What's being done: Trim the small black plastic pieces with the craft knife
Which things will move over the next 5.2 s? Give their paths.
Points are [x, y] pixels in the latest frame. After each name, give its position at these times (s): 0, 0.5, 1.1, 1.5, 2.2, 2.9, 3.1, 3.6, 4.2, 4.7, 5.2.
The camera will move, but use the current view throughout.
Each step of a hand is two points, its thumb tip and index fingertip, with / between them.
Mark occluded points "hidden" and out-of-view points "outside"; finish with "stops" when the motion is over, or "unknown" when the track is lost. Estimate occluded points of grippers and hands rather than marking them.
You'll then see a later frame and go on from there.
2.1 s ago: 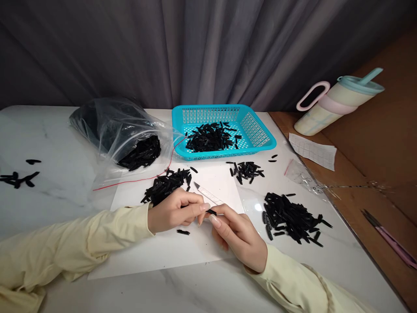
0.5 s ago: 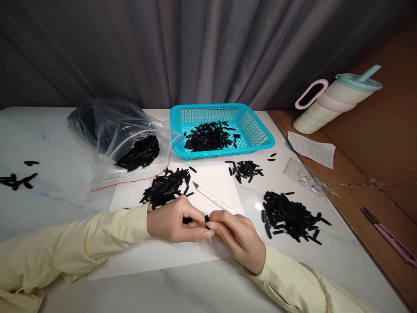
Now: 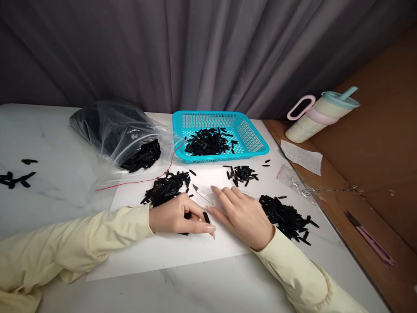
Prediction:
white-handled craft knife: [211, 203] [213, 199] [241, 199] [261, 174] [294, 182] [276, 175] [279, 181] [280, 191] [281, 197] [283, 203] [282, 208]
small black plastic piece: [207, 217] [204, 220] [204, 220] [204, 218] [202, 207] [202, 208] [202, 208] [203, 204] [203, 202] [201, 197] [201, 198]
left hand: [212, 230]/[212, 236] [211, 233]/[217, 236] [210, 233]/[215, 235] [211, 231]/[215, 235] [209, 213]/[215, 217] [207, 213]/[215, 214] [206, 214]/[216, 215] [205, 210]/[200, 225] [205, 209]/[211, 215] [207, 203]/[197, 217] [206, 203]/[190, 219]
right hand: [211, 204]/[211, 190] [219, 208]/[207, 193] [250, 193]/[243, 184] [241, 178]/[245, 189] [225, 198]/[226, 200] [220, 197]/[229, 201] [217, 203]/[226, 204] [214, 203]/[229, 212] [215, 202]/[240, 213] [214, 201]/[236, 213] [212, 203]/[235, 216]

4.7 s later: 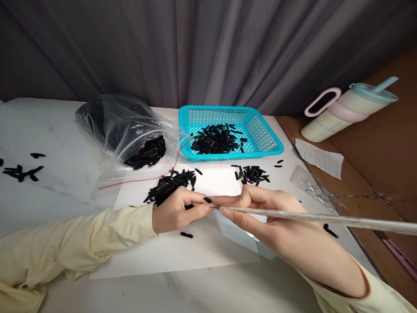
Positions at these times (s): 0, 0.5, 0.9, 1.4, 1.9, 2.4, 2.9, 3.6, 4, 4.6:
white-handled craft knife: [309, 217] [308, 223] [307, 227] [311, 206] [309, 208] [308, 225] [231, 264] [241, 262] [278, 247] [317, 224]
right hand: [224, 207]/[248, 223] [221, 209]/[248, 227] [220, 210]/[243, 229] [227, 201]/[251, 218] [224, 204]/[252, 220] [225, 206]/[243, 225] [228, 224]/[209, 221] [229, 215]/[212, 222] [229, 203]/[226, 212] [224, 205]/[243, 224]

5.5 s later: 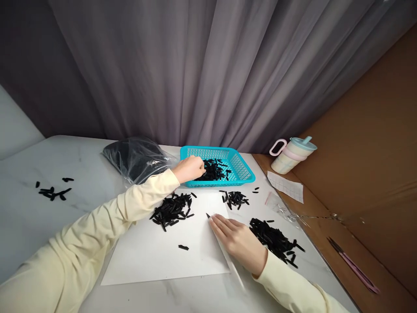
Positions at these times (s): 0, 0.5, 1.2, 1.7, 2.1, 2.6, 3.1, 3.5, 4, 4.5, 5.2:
white-handled craft knife: [225, 251] [212, 211] stops
handful of black plastic pieces: [203, 170] [199, 199] [185, 218] [186, 222] [186, 225] [184, 228] [183, 222] [185, 226] [185, 221] stops
small black plastic piece: hidden hidden hidden [198, 217] [198, 229] [199, 230] [201, 226] [206, 224] [202, 223] stops
left hand: [209, 173]/[203, 176] [209, 187]/[208, 188] [196, 206]/[194, 205] [196, 211]/[194, 212] [201, 209]/[193, 228] [204, 219]/[190, 239] [201, 207]/[189, 224] [204, 219]/[197, 234] [202, 215]/[194, 228] [203, 215]/[194, 227] [202, 213]/[190, 227]
right hand: [219, 231]/[210, 223] [197, 208]/[201, 221] [186, 216]/[197, 228] [194, 224]/[203, 232] [201, 229]/[201, 246] [201, 228]/[200, 242] [201, 227]/[196, 220] [205, 221]/[216, 226] [208, 220]/[209, 226] [204, 222]/[209, 231] [205, 219]/[208, 232]

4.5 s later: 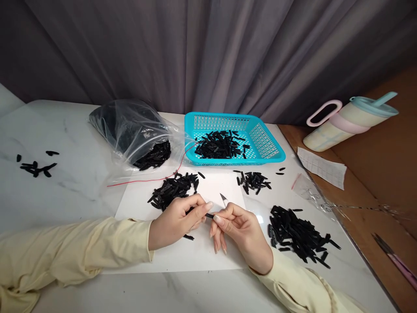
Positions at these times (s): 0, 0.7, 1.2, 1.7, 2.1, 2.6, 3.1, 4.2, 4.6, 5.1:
handful of black plastic pieces: [190, 211] [188, 211] [188, 211] [189, 211] [189, 211] [189, 210] [189, 210] [192, 220] stops
left hand: [213, 206]/[200, 219] [212, 203]/[195, 218] [211, 203]/[197, 219] [214, 204]/[199, 219] [213, 203]/[197, 220] [211, 205]/[204, 216] [212, 206]/[205, 213] [209, 191]/[209, 203] [205, 185]/[209, 205] [209, 187]/[209, 218]
right hand: [215, 215]/[221, 225] [217, 213]/[219, 227] [217, 213]/[220, 225] [218, 214]/[218, 221] [218, 214]/[217, 218] [217, 216]/[219, 210] [217, 214]/[220, 209] [202, 216]/[200, 215] [203, 218]/[193, 220] [212, 214]/[208, 210]

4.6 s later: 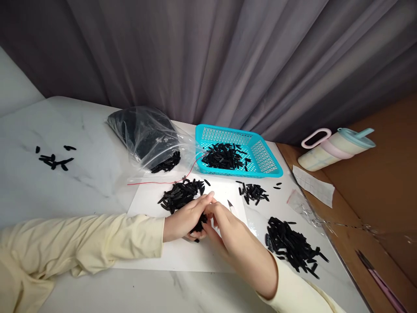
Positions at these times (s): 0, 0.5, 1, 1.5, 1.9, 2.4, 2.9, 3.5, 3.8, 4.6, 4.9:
handful of black plastic pieces: [199, 224] [201, 222] [201, 224] [201, 223] [200, 223] [200, 223] [200, 222] [200, 219] [199, 216] stops
left hand: [215, 192]/[216, 211] [220, 194]/[216, 223] [224, 210]/[218, 221] [220, 208]/[215, 222] [218, 207]/[215, 222] [220, 208]/[215, 222] [220, 210]/[215, 222] [220, 209]/[215, 220] [220, 207]/[215, 216] [218, 210]/[217, 213] [220, 214]/[218, 213]
right hand: [212, 222]/[203, 222] [221, 218]/[217, 215] [222, 217]/[224, 220] [226, 214]/[223, 218] [225, 216]/[221, 219] [225, 218]/[222, 218] [224, 219]/[223, 216] [225, 218]/[225, 213] stops

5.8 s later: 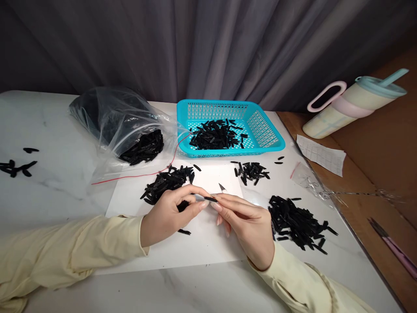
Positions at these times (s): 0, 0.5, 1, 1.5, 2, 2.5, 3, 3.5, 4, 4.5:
handful of black plastic pieces: [182, 206] [185, 208] [187, 218] [187, 219] [185, 218] [185, 207] [186, 205] [186, 213] stops
small black plastic piece: [210, 199] [223, 204] hidden hidden hidden hidden hidden hidden hidden hidden
small black plastic piece: hidden hidden hidden hidden [200, 210] [206, 207] [203, 220] [211, 209] [205, 206] [205, 206]
left hand: [206, 202]/[208, 199] [208, 206]/[209, 201] [207, 197]/[210, 204] [203, 186]/[214, 194] [209, 192]/[207, 201] [209, 199]/[196, 213] [213, 205]/[197, 212] [211, 200]/[192, 222] [210, 194]/[188, 214] [211, 192]/[188, 215]
right hand: [215, 205]/[213, 201] [238, 213]/[227, 210] [331, 234]/[316, 226] [192, 214]/[192, 216] [204, 207]/[204, 220] [207, 207]/[206, 212] [201, 218]/[206, 197] [207, 211]/[219, 212] [211, 202]/[211, 212] [212, 203]/[207, 218]

